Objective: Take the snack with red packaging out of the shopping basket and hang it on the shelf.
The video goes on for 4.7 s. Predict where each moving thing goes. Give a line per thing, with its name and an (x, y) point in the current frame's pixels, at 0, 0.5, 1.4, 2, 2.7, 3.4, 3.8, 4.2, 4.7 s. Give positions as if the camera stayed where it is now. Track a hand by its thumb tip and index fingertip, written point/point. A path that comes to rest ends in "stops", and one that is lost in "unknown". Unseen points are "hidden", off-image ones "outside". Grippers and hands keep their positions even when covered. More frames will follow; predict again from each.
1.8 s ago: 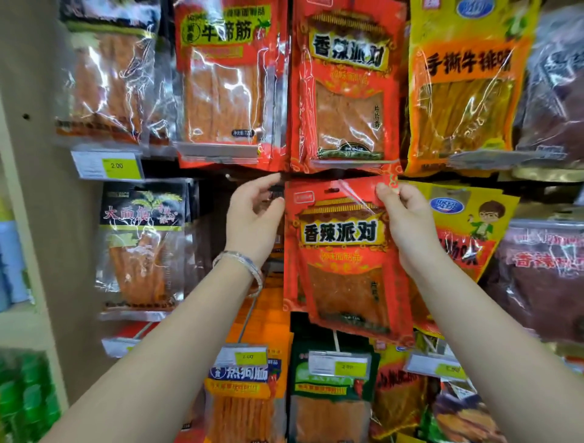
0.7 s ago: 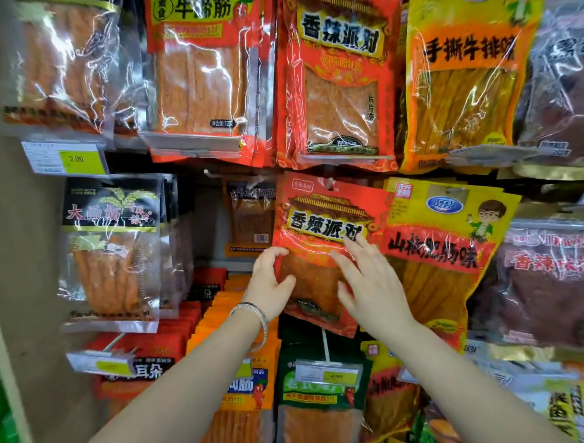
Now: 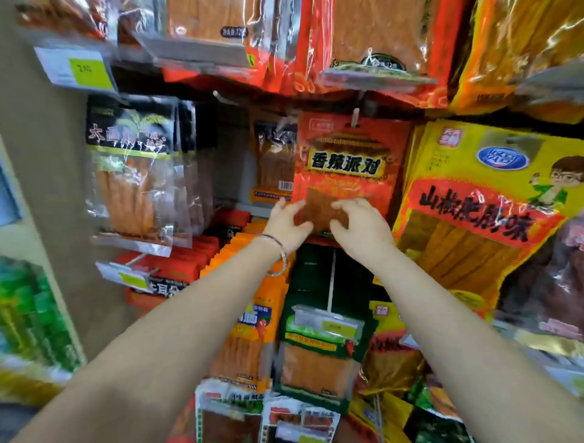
left hand: (308, 223)/(304, 199) outside outside outside outside outside outside outside outside
right hand: (332, 218)/(332, 201) outside outside outside outside outside outside outside outside

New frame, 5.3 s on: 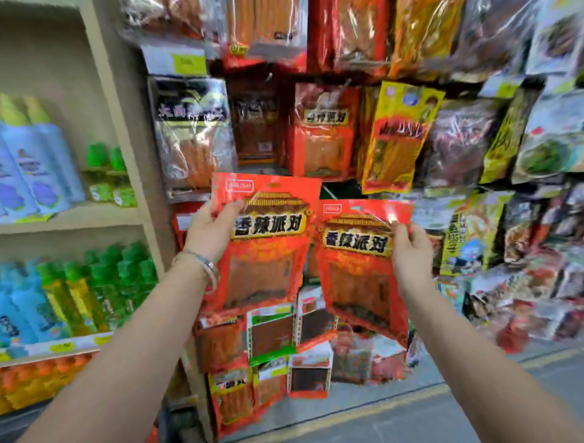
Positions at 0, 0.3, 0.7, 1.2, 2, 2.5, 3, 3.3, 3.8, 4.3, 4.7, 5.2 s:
red spicy snack packet: (262, 243) (289, 195) (297, 164) (312, 158) (345, 140) (336, 143) (329, 140) (321, 137) (322, 137) hidden hidden hidden
red spicy snack packet: (362, 267) (366, 187) (347, 137) (351, 134) hidden hidden hidden hidden hidden hidden hidden hidden
left hand: (240, 200)/(244, 207) (268, 142)/(269, 159) (284, 112)/(276, 125) (300, 112)/(301, 119) (337, 84)/(339, 58) (322, 119)/(330, 99) (311, 167)/(307, 144) (306, 166)/(297, 145) (297, 174)/(297, 167) outside outside outside
right hand: (397, 224)/(389, 237) (402, 141)/(397, 155) (377, 92)/(377, 100) (369, 102)/(375, 103) (375, 76)/(370, 81) (367, 100)/(379, 92) (337, 169)/(338, 144) (330, 163)/(328, 135) (329, 172)/(326, 164) (326, 426)/(319, 418) outside outside

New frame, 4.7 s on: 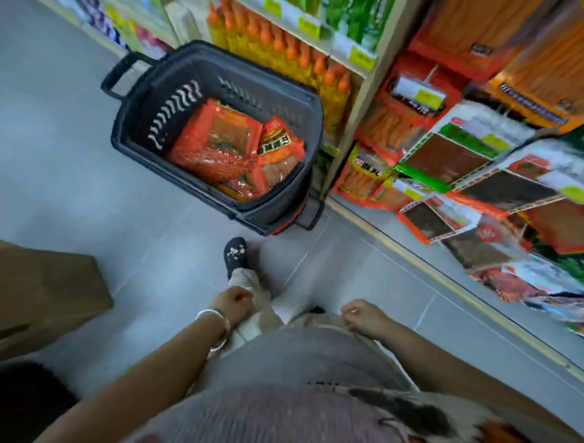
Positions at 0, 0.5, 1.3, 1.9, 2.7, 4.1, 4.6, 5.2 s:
red spicy snack packet: (228, 134) (228, 134) (230, 129) (227, 119) (182, 113) outside hidden hidden
red spicy snack packet: hidden hidden hidden (204, 119) (239, 142) outside hidden hidden
left hand: (248, 298)/(255, 296) (188, 186)/(198, 186) (196, 145)/(199, 142) (203, 129)/(201, 142) (181, 127)/(177, 125) outside unknown
right hand: (344, 315)/(343, 321) (251, 174)/(247, 172) (236, 137)/(259, 152) (233, 140)/(246, 144) (239, 147)/(258, 153) outside unknown

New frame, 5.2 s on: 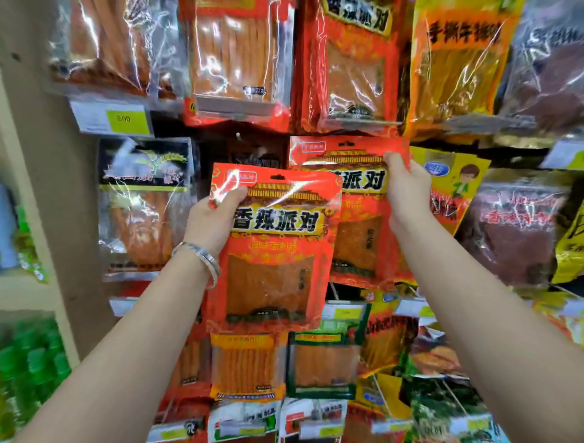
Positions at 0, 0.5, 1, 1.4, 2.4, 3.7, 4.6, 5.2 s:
red spicy snack packet: (271, 247) (299, 237) (335, 234) (357, 211) (330, 202) hidden hidden hidden
red spicy snack packet: (351, 210) (342, 209) (337, 163) hidden hidden hidden hidden hidden
left hand: (252, 184)/(243, 202) (269, 184)/(271, 191) (304, 182)/(305, 190) (312, 159)/(316, 127) (306, 242)/(314, 209) outside outside outside
right hand: (386, 153)/(386, 164) (368, 169)/(367, 189) (366, 169)/(358, 183) (383, 140)/(381, 156) (342, 241)/(347, 210) outside outside outside

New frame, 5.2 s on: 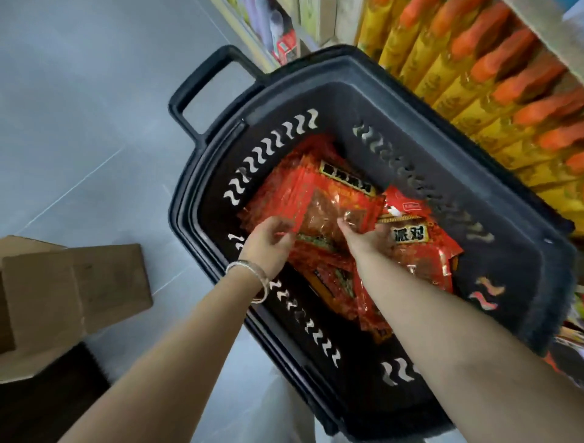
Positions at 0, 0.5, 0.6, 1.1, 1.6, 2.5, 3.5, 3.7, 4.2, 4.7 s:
red spicy snack packet: (333, 206) (359, 243) (350, 235) (278, 201) (285, 203) (299, 190) hidden hidden hidden hidden
red spicy snack packet: (411, 256) (411, 256) (411, 256) (411, 256) (401, 257) (376, 260) hidden hidden hidden hidden
left hand: (290, 233)/(296, 226) (295, 230)/(285, 219) (307, 225)/(279, 216) (256, 197)/(254, 193) (264, 198)/(262, 190) (295, 171)/(291, 178) unknown
right hand: (340, 217)/(374, 226) (358, 264)/(377, 252) (355, 257)/(370, 244) (347, 208)/(369, 224) (351, 241)/(347, 253) (375, 272)/(390, 268) unknown

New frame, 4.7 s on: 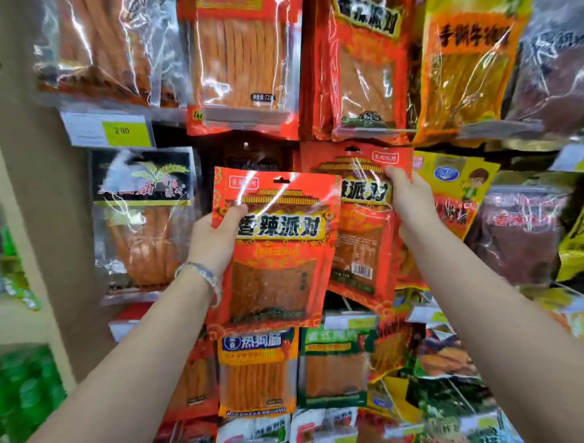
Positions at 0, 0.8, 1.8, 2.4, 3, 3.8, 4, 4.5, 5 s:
red spicy snack packet: (274, 248) (307, 240) (366, 224) (337, 216) (327, 205) (321, 271) hidden hidden hidden
left hand: (245, 203)/(241, 225) (285, 193)/(287, 205) (344, 165)/(341, 122) (309, 254)/(313, 222) (306, 256)/(309, 222) outside outside unknown
right hand: (384, 166)/(378, 174) (381, 177)/(396, 174) (393, 141)/(395, 159) (363, 242)/(366, 211) (345, 238)/(339, 204) outside outside outside outside

